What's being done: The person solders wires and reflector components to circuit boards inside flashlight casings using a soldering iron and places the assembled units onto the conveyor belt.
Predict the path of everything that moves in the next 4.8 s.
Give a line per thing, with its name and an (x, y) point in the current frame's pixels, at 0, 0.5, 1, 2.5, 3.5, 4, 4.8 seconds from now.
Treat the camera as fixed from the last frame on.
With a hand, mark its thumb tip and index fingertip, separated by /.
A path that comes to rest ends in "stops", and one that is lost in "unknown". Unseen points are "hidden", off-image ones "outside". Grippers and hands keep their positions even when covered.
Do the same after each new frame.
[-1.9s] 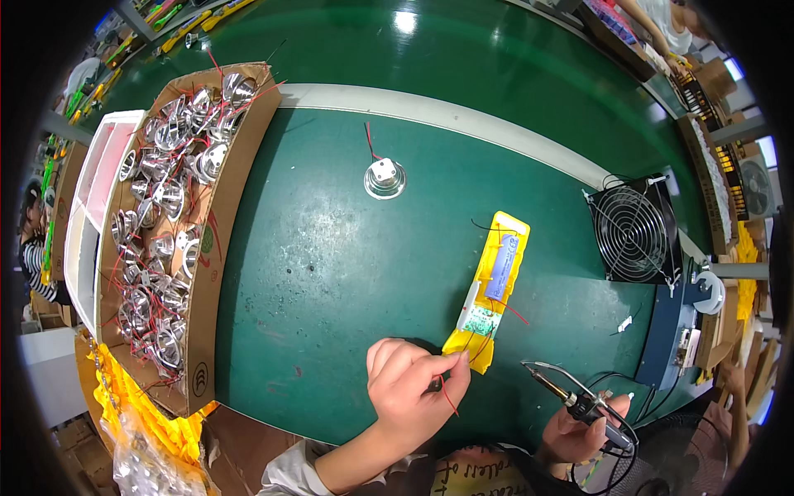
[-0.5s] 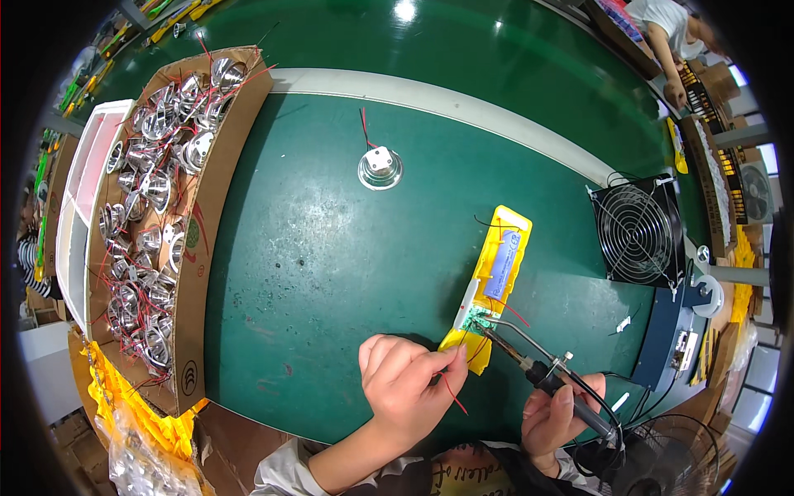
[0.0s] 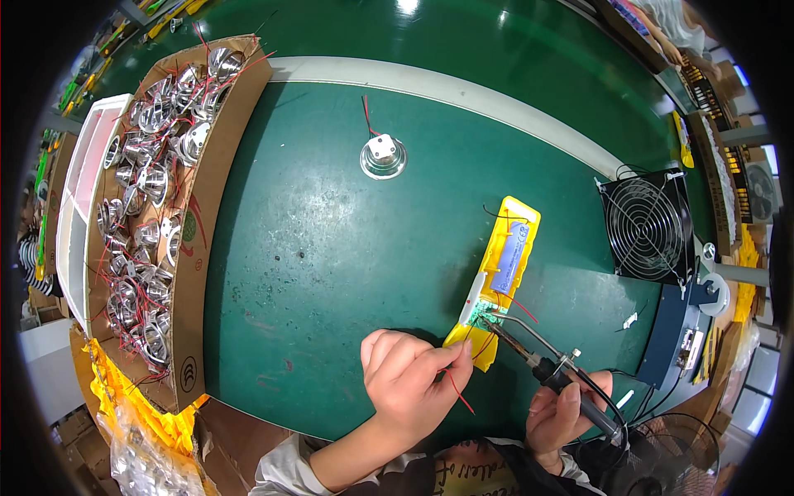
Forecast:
soldering iron with solder feed tube: (555, 377) (556, 381) (569, 388) (536, 394) stops
yellow flashlight casing with circuit board: (494, 284) (493, 284) (491, 284) (466, 312) stops
left hand: (460, 345)/(453, 354) (454, 342)/(452, 352) (441, 341)/(439, 334) (414, 374)/(413, 372) unknown
right hand: (575, 384)/(578, 377) (579, 388)/(581, 380) (591, 399)/(591, 387) (565, 398)/(565, 392) (563, 403)/(567, 395) stops

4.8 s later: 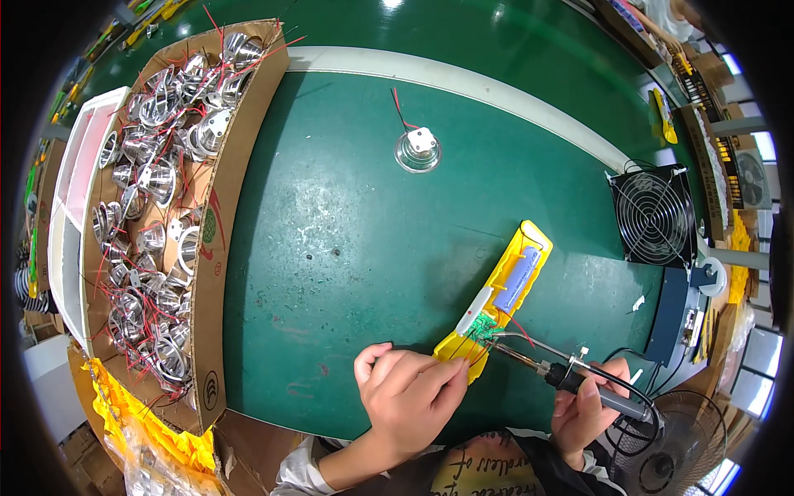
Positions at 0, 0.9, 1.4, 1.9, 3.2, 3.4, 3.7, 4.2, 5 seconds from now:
soldering iron with solder feed tube: (567, 378) (573, 381) (586, 376) (624, 348) (621, 346) (620, 340) (624, 339) (614, 340) (623, 338)
yellow flashlight casing with circuit board: (495, 301) (499, 314) (501, 312) (509, 196) outside stops
yellow flashlight casing with circuit board: (665, 117) (665, 117) (665, 117) (665, 117) (665, 117) (665, 117) (657, 102) (599, 83) (490, 265)
silver reflector with wires: hidden hidden (424, 381) hidden (416, 21) stops
left hand: (451, 365)/(453, 367) (446, 360)/(446, 362) (449, 363)/(442, 357) (491, 246)/(465, 204) (623, 86)/(624, 71) (638, 129)/(641, 113) (637, 121)/(631, 111) (549, 72)/(556, 68) (425, 332)/(449, 321)
right hand: (593, 376)/(594, 379) (598, 382)/(594, 378) (607, 378)/(608, 373) (643, 355)/(635, 354) (623, 344)/(621, 350) (625, 343)/(622, 347) (630, 341)/(627, 346) (617, 341)/(616, 344) (632, 336)/(630, 341)

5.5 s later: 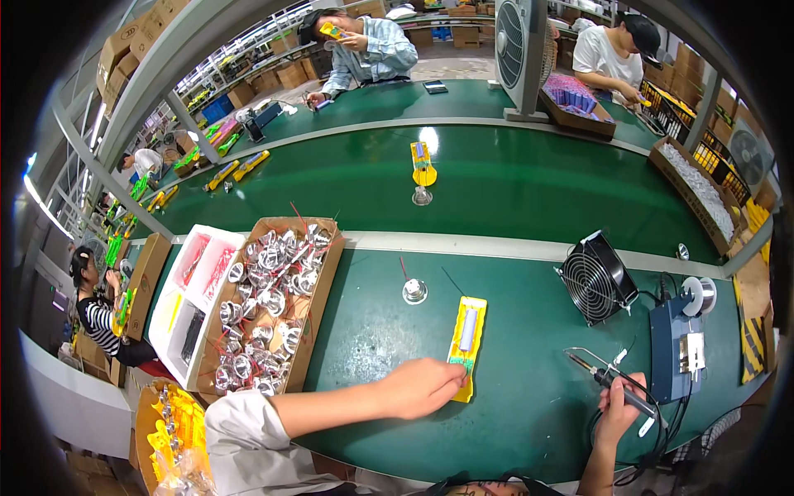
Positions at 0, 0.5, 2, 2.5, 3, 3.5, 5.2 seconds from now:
soldering iron with solder feed tube: (608, 379) (608, 378) (620, 391) (605, 388) (552, 398) (525, 405) (515, 410)
yellow flashlight casing with circuit board: (465, 348) (466, 343) (476, 345) (463, 352) (454, 378) stops
silver reflector with wires: (414, 291) (414, 291) (426, 425) hidden hidden hidden hidden
left hand: (463, 385)/(458, 383) (478, 400)/(465, 381) (411, 402)/(408, 402) (447, 394)/(443, 392) (426, 420)/(421, 416) (439, 414)/(432, 413) (439, 413)/(431, 413)
right hand: (620, 378)/(621, 383) (618, 378)/(620, 383) (636, 388)/(639, 394) (621, 385)/(622, 391) (569, 388)/(578, 390) (537, 396)/(553, 398) (524, 404)/(541, 402)

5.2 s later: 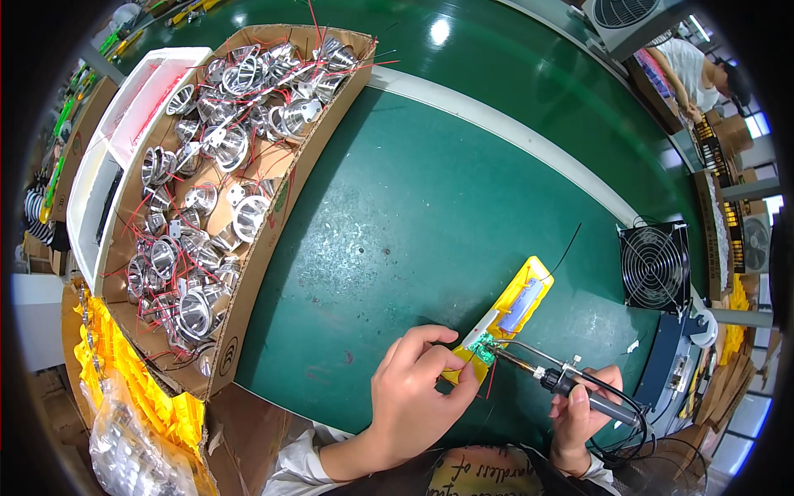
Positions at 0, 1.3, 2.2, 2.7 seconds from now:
left hand: (462, 365)/(454, 366) (462, 365)/(455, 367) (460, 367)/(454, 366) (446, 387)/(454, 373)
right hand: (581, 384)/(586, 381) (581, 388)/(588, 381) (580, 389)/(586, 385) (598, 387)/(600, 380)

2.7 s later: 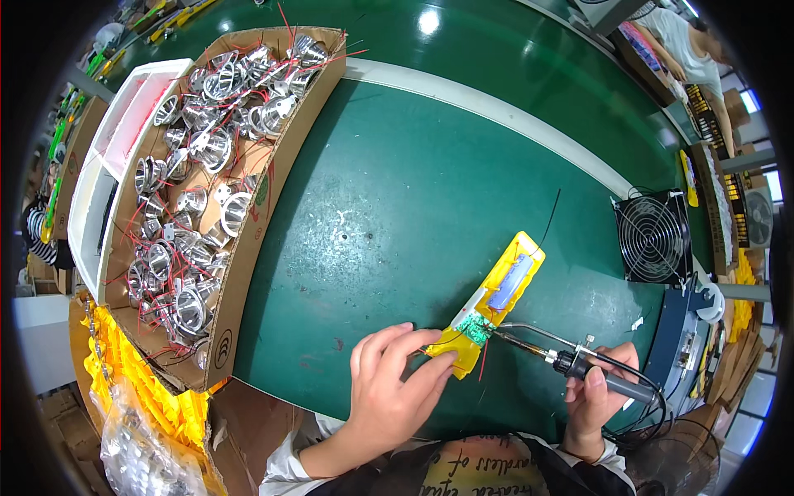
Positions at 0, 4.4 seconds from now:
left hand: (440, 372)/(445, 357) (462, 350)/(460, 351)

